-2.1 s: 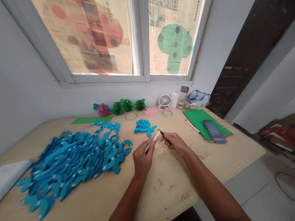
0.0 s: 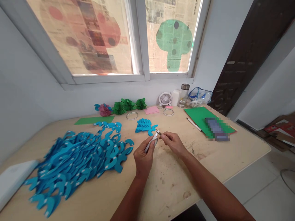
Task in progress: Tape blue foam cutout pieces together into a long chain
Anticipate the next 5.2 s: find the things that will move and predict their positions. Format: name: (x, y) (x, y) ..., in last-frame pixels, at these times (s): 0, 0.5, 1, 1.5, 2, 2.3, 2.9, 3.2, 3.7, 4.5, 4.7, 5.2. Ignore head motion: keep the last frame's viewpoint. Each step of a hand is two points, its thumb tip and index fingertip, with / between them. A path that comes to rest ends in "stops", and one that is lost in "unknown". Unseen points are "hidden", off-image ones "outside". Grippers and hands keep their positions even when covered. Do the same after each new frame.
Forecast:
small black snips: (159, 133) (161, 132) (159, 132) (158, 134) (159, 134) (158, 135) (157, 135) (158, 135) (159, 138) (160, 138) (160, 138) (167, 130)
right hand: (162, 136)/(160, 141) (162, 135)/(161, 140) (162, 136)/(160, 140) (160, 137)/(157, 141) (161, 137)/(159, 142) (160, 138)/(157, 141) (159, 139)/(156, 141) (159, 139)/(157, 140) (158, 140)/(158, 143) (159, 140)/(158, 144) (159, 140)/(159, 143) (166, 132)/(166, 134)

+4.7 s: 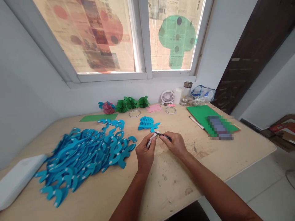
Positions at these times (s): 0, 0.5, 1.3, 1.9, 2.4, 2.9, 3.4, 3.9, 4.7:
small black snips: (162, 135) (170, 127) (168, 128) (156, 140) (157, 141) (157, 141) (156, 144) (155, 143) (157, 145)
small white tape piece: hidden hidden hidden (153, 137) (154, 138) (154, 139) (153, 142) (152, 141) (154, 144)
left hand: (155, 139)/(153, 133) (156, 138)/(156, 132) (159, 135)/(159, 131) (151, 137)/(152, 136) (152, 138)/(153, 138) (148, 136)/(148, 133) (152, 139)/(147, 131) (149, 139)/(143, 133) (152, 143)/(151, 128)
right hand: (161, 137)/(161, 140) (168, 129)/(168, 131) (167, 131)/(168, 130) (157, 144)/(158, 138) (157, 145)/(158, 139) (157, 146)/(158, 140) (156, 148)/(160, 144) stops

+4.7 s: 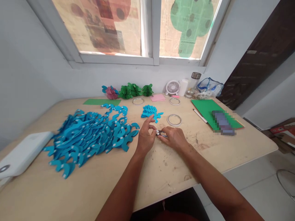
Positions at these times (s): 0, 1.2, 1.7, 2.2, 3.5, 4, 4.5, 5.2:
small black snips: (160, 133) (180, 121) stops
left hand: (156, 131)/(155, 116) (154, 128)/(146, 119) (155, 127)/(149, 120) (159, 129)/(151, 118) (160, 130)/(151, 121) (158, 130)/(149, 121) (158, 129)/(150, 119) (158, 130)/(151, 120)
right hand: (159, 137)/(162, 134) (180, 124)/(182, 122) (169, 126)/(166, 127) (163, 132)/(162, 133) stops

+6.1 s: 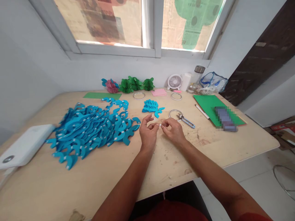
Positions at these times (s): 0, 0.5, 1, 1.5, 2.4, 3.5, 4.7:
wavy blue foam cutout: (159, 112) (159, 112) (159, 112) (159, 112) (159, 112) (164, 115) (166, 128)
left hand: (159, 124)/(153, 115) (159, 124)/(153, 116) (157, 123)/(150, 116) (155, 120)/(152, 108) (160, 116)/(160, 103) (166, 115)/(164, 103) (163, 125)/(154, 110)
right hand: (163, 127)/(163, 128) (163, 126)/(163, 128) (164, 126)/(164, 128) (172, 120)/(172, 112) (173, 119)/(174, 110) (173, 118)/(175, 110) (167, 121)/(170, 111)

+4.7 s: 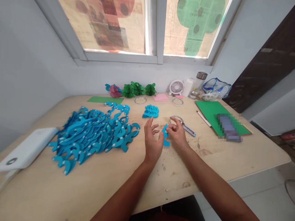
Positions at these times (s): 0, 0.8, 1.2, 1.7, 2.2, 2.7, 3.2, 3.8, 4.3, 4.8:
wavy blue foam cutout: (166, 135) (163, 137) (163, 137) (160, 136) (160, 136) (161, 137) (162, 137) (163, 137) stops
left hand: (162, 133)/(153, 118) (160, 132)/(151, 119) (161, 132)/(151, 120) (156, 131)/(150, 120) (156, 131)/(151, 120) (156, 132)/(153, 120) (157, 133)/(154, 120) (159, 133)/(156, 119) (160, 134)/(158, 120) (161, 135)/(159, 121)
right hand: (167, 129)/(170, 118) (162, 132)/(166, 119) (163, 132)/(166, 119) (164, 129)/(165, 121) (164, 128)/(162, 131) (165, 128)/(162, 132) (165, 129)/(162, 132) (166, 129)/(164, 131) stops

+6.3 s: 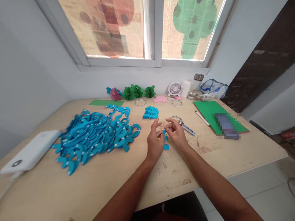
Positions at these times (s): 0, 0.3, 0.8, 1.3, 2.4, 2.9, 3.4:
wavy blue foam cutout: (165, 139) (162, 136) (165, 140) (165, 140) (164, 134) stops
left hand: (163, 134)/(158, 119) (162, 127)/(160, 124) (166, 128)/(173, 135) (169, 133)/(172, 136) (164, 132)/(165, 136) (165, 132)/(167, 136) (165, 133)/(168, 135)
right hand: (166, 129)/(166, 121) (169, 127)/(169, 117) (170, 127)/(171, 116) (171, 126)/(170, 117) (168, 128)/(166, 129) (168, 129)/(168, 130) (168, 129)/(169, 131)

